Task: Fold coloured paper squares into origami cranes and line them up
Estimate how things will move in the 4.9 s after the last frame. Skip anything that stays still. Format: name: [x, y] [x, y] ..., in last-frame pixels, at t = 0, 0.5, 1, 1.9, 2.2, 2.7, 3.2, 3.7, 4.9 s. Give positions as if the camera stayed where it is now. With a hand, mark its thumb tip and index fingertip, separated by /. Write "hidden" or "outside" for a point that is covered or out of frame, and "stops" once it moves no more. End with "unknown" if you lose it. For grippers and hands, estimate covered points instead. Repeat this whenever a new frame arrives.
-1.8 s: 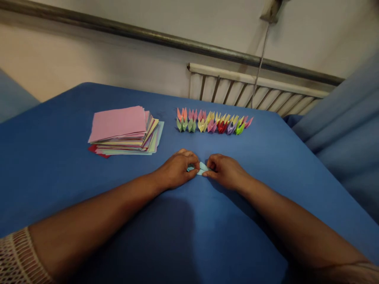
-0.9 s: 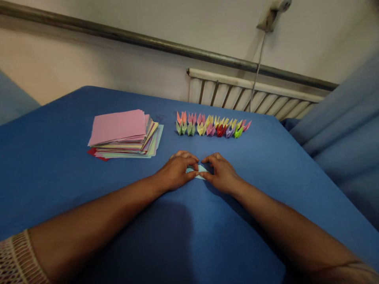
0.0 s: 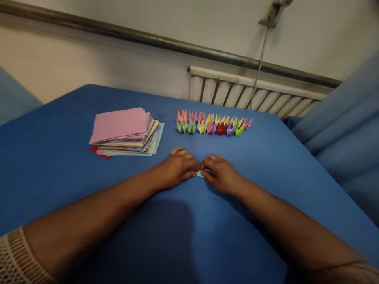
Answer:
light blue folded paper crane: [200, 173] [200, 173] [201, 174] [199, 171] [198, 172] [200, 174] [201, 172] [200, 171] [196, 160]
left hand: [197, 174]/[199, 174] [199, 175]/[200, 174] [200, 175]/[199, 174] [199, 174]/[198, 175] [198, 176]/[200, 173] [199, 172]/[202, 172] [199, 167]/[197, 168] [197, 168]/[198, 167] [201, 158]/[192, 163]
right hand: [202, 173]/[200, 172] [202, 176]/[201, 174] [203, 175]/[203, 175] [201, 175]/[201, 176] [200, 174]/[201, 175] [203, 172]/[203, 173] [204, 170]/[205, 170] [202, 171]/[203, 168] [197, 156]/[202, 158]

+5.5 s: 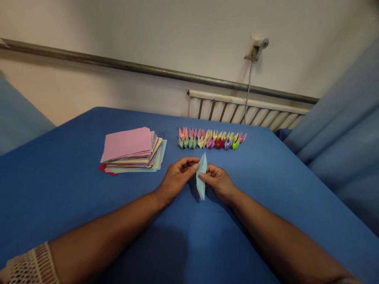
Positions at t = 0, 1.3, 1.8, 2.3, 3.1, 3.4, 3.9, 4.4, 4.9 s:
left hand: [199, 167]/[200, 164] [198, 167]/[197, 168] [198, 169]/[197, 171] [195, 162]/[197, 171] [199, 167]/[194, 164] [200, 168]/[194, 172] [200, 167]/[199, 165] [199, 167]/[193, 167] [197, 166]/[194, 165]
right hand: [199, 175]/[200, 175] [199, 178]/[201, 182] [202, 182]/[204, 185] [202, 178]/[204, 181] stops

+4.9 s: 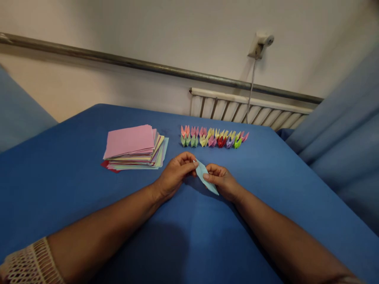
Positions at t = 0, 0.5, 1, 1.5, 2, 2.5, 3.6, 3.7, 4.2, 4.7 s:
left hand: [200, 164]/[196, 163] [199, 161]/[193, 164] [202, 164]/[197, 166] [208, 174]/[200, 174] [204, 166]/[197, 169] [198, 160]/[196, 169] [208, 170]/[202, 175] [209, 170]/[202, 176] [210, 172]/[205, 173] [210, 174]/[204, 176]
right hand: [204, 177]/[205, 177] [202, 177]/[203, 176] [201, 174]/[203, 178] [204, 172]/[206, 178] [202, 172]/[205, 178] [200, 173]/[201, 178] [207, 167]/[209, 167] [207, 166]/[208, 167] [206, 167]/[209, 167] [205, 168]/[206, 169]

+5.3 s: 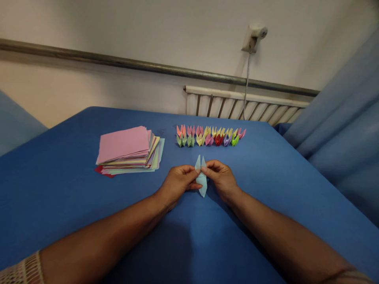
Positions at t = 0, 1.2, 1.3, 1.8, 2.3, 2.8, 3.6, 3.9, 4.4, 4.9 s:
light blue folded paper crane: [201, 176] [204, 184] [204, 184] [203, 185] [196, 172] [199, 170] [200, 167] [200, 166] [200, 165] [198, 171]
left hand: [204, 170]/[202, 175] [210, 179]/[204, 183] [210, 179]/[204, 183] [210, 180]/[203, 184] [200, 166]/[196, 174] [201, 168]/[198, 165] [198, 167]/[194, 163] [196, 167]/[199, 164] [199, 169]/[198, 162] [199, 168]/[193, 165]

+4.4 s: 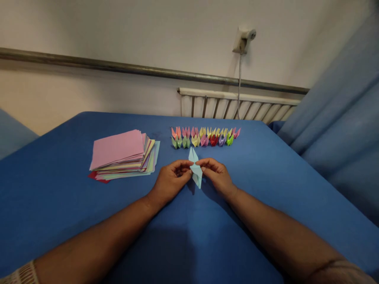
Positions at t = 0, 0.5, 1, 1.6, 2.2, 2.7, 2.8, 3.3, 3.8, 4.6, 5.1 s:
light blue folded paper crane: [195, 167] [194, 173] [194, 175] [195, 175] [197, 173] [192, 169] [193, 168] [196, 171] [194, 163] [195, 170] [193, 173]
left hand: [194, 171]/[194, 164] [194, 170]/[188, 167] [196, 171]/[190, 165] [196, 170]/[191, 164] [194, 173]/[196, 173] [195, 168]/[191, 173] [195, 168]/[193, 173] [192, 171]/[192, 169] [194, 170]/[191, 172] [197, 170]/[192, 176] [192, 165]/[191, 173]
right hand: [199, 169]/[198, 165] [196, 169]/[202, 170] [194, 171]/[200, 173] [196, 169]/[200, 173] [200, 165]/[200, 173] [199, 170]/[198, 169] [196, 171]/[200, 167] [199, 168]/[202, 166] [196, 170]/[199, 169] [196, 169]/[200, 174] [193, 173]/[198, 177]

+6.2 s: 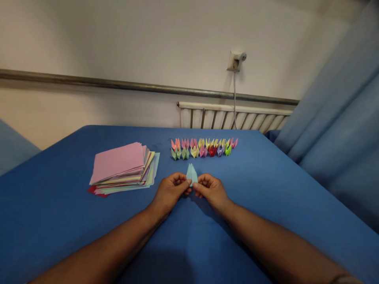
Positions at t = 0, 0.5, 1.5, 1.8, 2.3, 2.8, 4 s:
right hand: [193, 183]/[196, 185] [196, 180]/[198, 186] [196, 180]/[199, 185] [195, 182]/[198, 187] [199, 179]/[197, 186] stops

